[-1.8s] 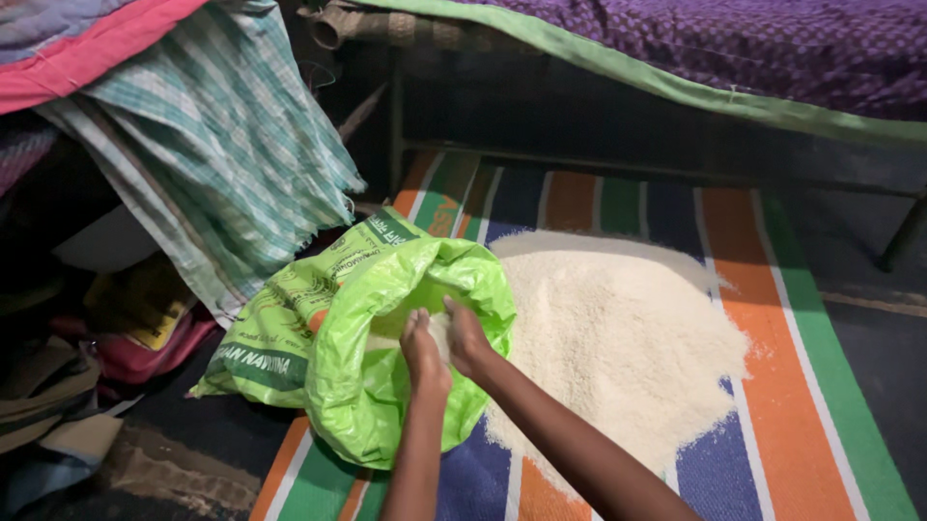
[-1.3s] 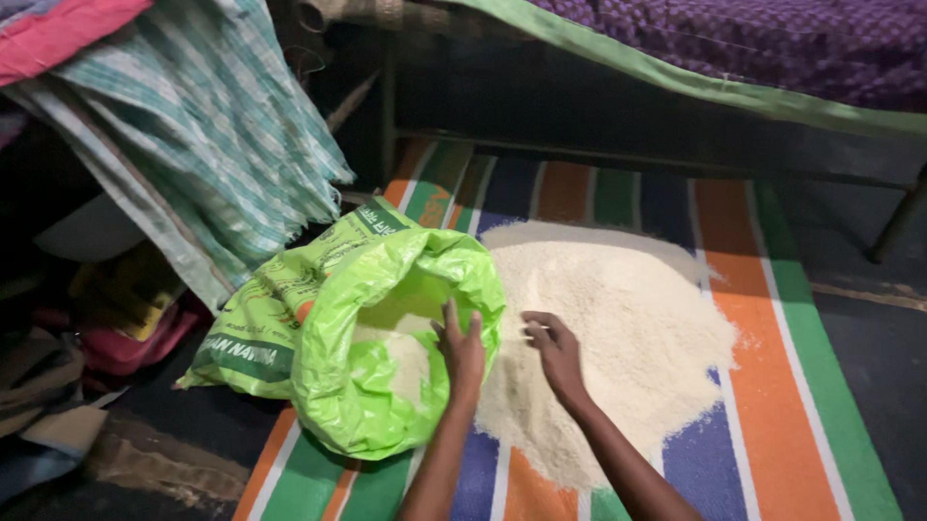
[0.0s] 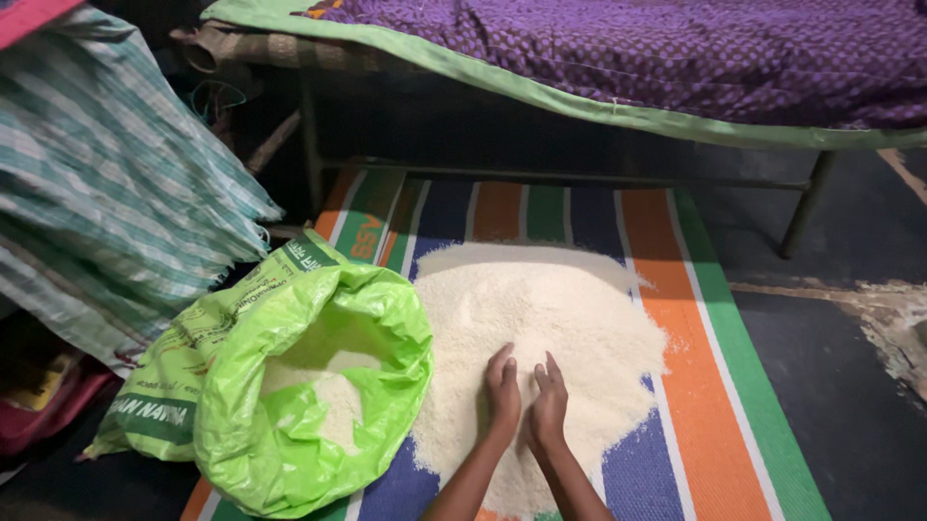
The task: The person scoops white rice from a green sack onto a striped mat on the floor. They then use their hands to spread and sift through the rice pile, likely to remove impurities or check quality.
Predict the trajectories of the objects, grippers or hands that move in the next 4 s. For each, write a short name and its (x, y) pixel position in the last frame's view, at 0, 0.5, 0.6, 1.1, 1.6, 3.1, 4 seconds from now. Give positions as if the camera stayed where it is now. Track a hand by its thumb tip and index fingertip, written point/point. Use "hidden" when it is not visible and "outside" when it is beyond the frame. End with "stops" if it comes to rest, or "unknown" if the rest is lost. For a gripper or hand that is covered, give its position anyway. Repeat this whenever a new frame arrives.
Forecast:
white rice: (527, 376) (531, 369) (532, 368) (524, 364) (451, 369) (536, 367) (533, 349)
left hand: (510, 360)/(511, 343) (515, 354)/(522, 343) (514, 351)/(525, 342) (505, 346)/(518, 338) (430, 352)/(444, 340) (509, 407)/(478, 372) (521, 458)/(470, 405)
right hand: (542, 370)/(545, 352) (550, 360)/(538, 342) (552, 359)/(537, 341) (548, 351)/(528, 335) (476, 349)/(456, 337) (604, 383)/(613, 371) (544, 377)/(562, 368)

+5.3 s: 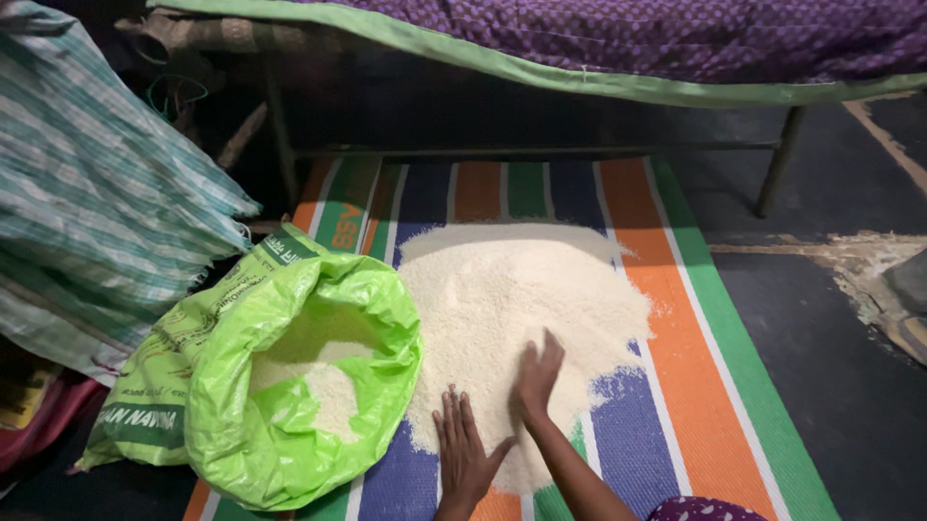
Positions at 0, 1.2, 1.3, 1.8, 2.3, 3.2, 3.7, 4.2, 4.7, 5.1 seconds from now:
white rice: (514, 333) (512, 355) (512, 362) (528, 373) (527, 367) (354, 352) (521, 347) (528, 341) (525, 351) (524, 383)
left hand: (515, 439)/(460, 395) (496, 377)/(472, 360) (495, 371)/(478, 359) (511, 358)/(512, 346) (510, 355)/(517, 342) (328, 336)/(331, 327) (414, 346)/(364, 329) (516, 405)/(475, 360) (505, 391)/(477, 373) (507, 385)/(496, 374)
right hand: (532, 344)/(545, 329) (539, 372)/(528, 373) (536, 369)/(521, 368) (544, 357)/(523, 350) (540, 352)/(523, 342) (354, 321)/(343, 327) (517, 360)/(507, 343) (592, 371)/(619, 357) (561, 380)/(574, 371) (545, 377)/(534, 370)

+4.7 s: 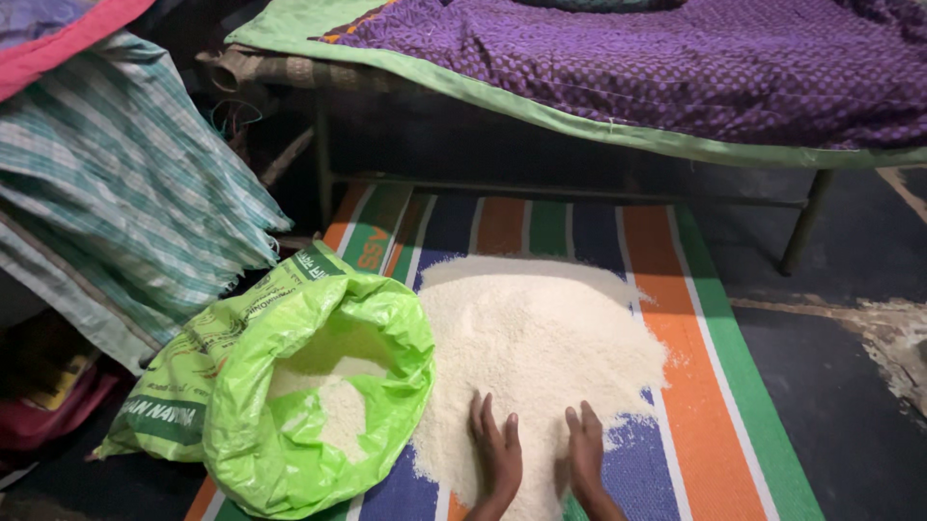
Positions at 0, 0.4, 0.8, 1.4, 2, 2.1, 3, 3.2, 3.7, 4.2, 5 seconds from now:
white rice: (536, 379) (533, 411) (539, 403) (532, 399) (405, 383) (378, 376) (538, 361) (534, 358) (526, 358) (527, 365) (518, 375)
left hand: (513, 418)/(487, 397) (516, 412)/(505, 400) (526, 398)/(524, 386) (516, 390)/(523, 376) (387, 380)/(388, 365) (362, 369)/(362, 355) (510, 445)/(479, 392) (506, 435)/(472, 388) (509, 401)/(474, 356) (524, 392)/(512, 359) (517, 383)/(508, 363)
right hand: (571, 412)/(585, 404) (555, 407)/(544, 399) (558, 395)/(541, 381) (551, 392)/(534, 373) (416, 363)/(400, 355) (386, 355)/(373, 357) (559, 388)/(585, 359) (554, 378)/(586, 350) (545, 371)/(571, 345) (532, 382)/(541, 357) (532, 381)/(523, 366)

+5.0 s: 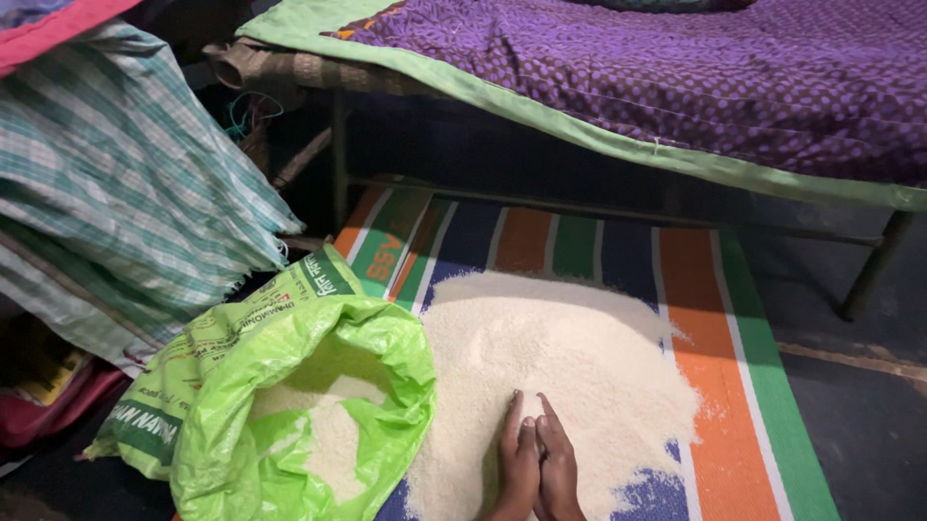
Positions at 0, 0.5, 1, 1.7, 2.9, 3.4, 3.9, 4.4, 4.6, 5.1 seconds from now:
white rice: (530, 408) (538, 425) (488, 414) (549, 403) (554, 381) (552, 397) (550, 403) (542, 414) (539, 420) (493, 412)
left hand: (528, 419)/(521, 394) (529, 425)/(527, 404) (479, 416)/(479, 390) (400, 386)/(379, 377) (533, 407)/(502, 362) (551, 420)/(542, 387) (549, 408)/(546, 387) (539, 422)/(538, 398) (536, 432)/(536, 405) (493, 425)/(491, 394)
right hand: (545, 419)/(537, 399) (556, 430)/(542, 407) (504, 416)/(486, 390) (437, 412)/(429, 394) (590, 402)/(606, 381) (564, 414)/(562, 391) (567, 407)/(556, 388) (564, 419)/(545, 400) (560, 426)/(541, 403) (515, 423)/(499, 396)

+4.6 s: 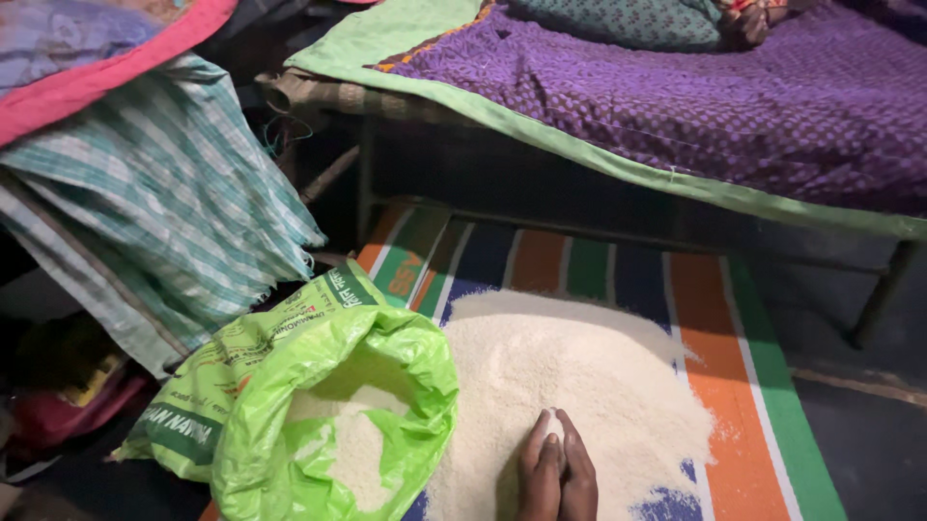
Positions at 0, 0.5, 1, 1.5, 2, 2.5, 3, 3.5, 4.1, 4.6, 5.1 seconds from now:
white rice: (553, 428) (511, 418) (389, 411) (575, 409) (575, 402) (570, 393) (564, 399) (557, 410) (557, 417) (554, 425) (543, 420)
left hand: (550, 440)/(550, 415) (511, 430)/(509, 402) (390, 391)/(385, 381) (452, 407)/(420, 386) (551, 467)/(525, 411) (560, 456)/(532, 403) (558, 451)/(537, 407) (552, 449)/(546, 414) (551, 429)/(552, 407) (548, 439)/(551, 413) (532, 436)/(533, 407)
right hand: (574, 434)/(555, 413) (533, 428)/(516, 403) (404, 385)/(393, 386) (525, 418)/(517, 401) (593, 430)/(629, 400) (580, 420)/(616, 395) (566, 432)/(589, 404) (562, 435)/(572, 409) (575, 428)/(568, 407) (571, 433)/(559, 410) (556, 436)/(545, 406)

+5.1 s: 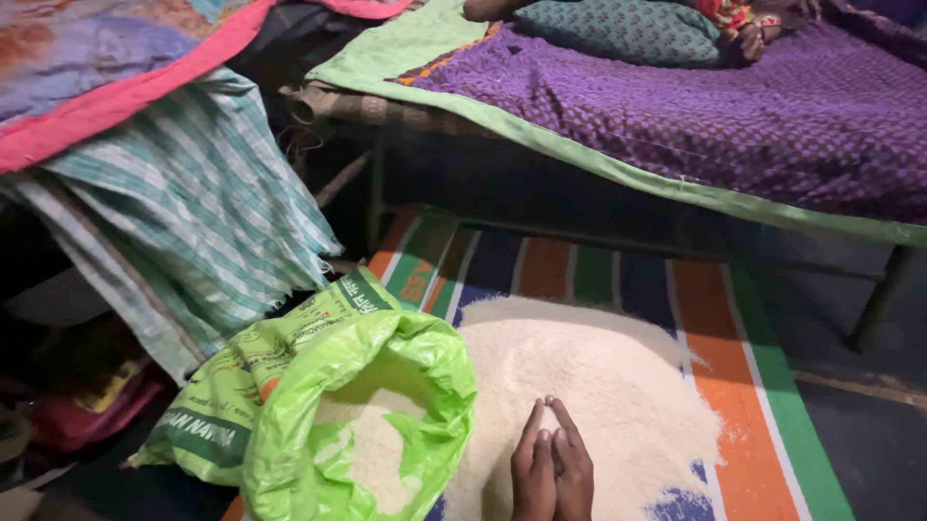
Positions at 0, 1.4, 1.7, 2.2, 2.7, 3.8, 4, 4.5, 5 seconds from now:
white rice: (549, 418) (578, 404) (578, 404) (575, 392) (569, 398) (552, 417) (549, 428) (520, 418) (409, 416)
left hand: (541, 433)/(541, 405) (465, 409)/(427, 383) (510, 438)/(487, 398) (544, 433)/(528, 388) (563, 423)/(551, 388) (550, 425)/(546, 405) (543, 434)/(544, 414) (513, 429)/(514, 407) (409, 399)/(401, 387)
right hand: (564, 433)/(552, 404) (566, 410)/(551, 402) (616, 421)/(622, 396) (598, 406)/(619, 381) (576, 416)/(584, 390) (566, 428)/(557, 406) (562, 438)/(552, 416) (531, 430)/(521, 406) (412, 398)/(400, 403)

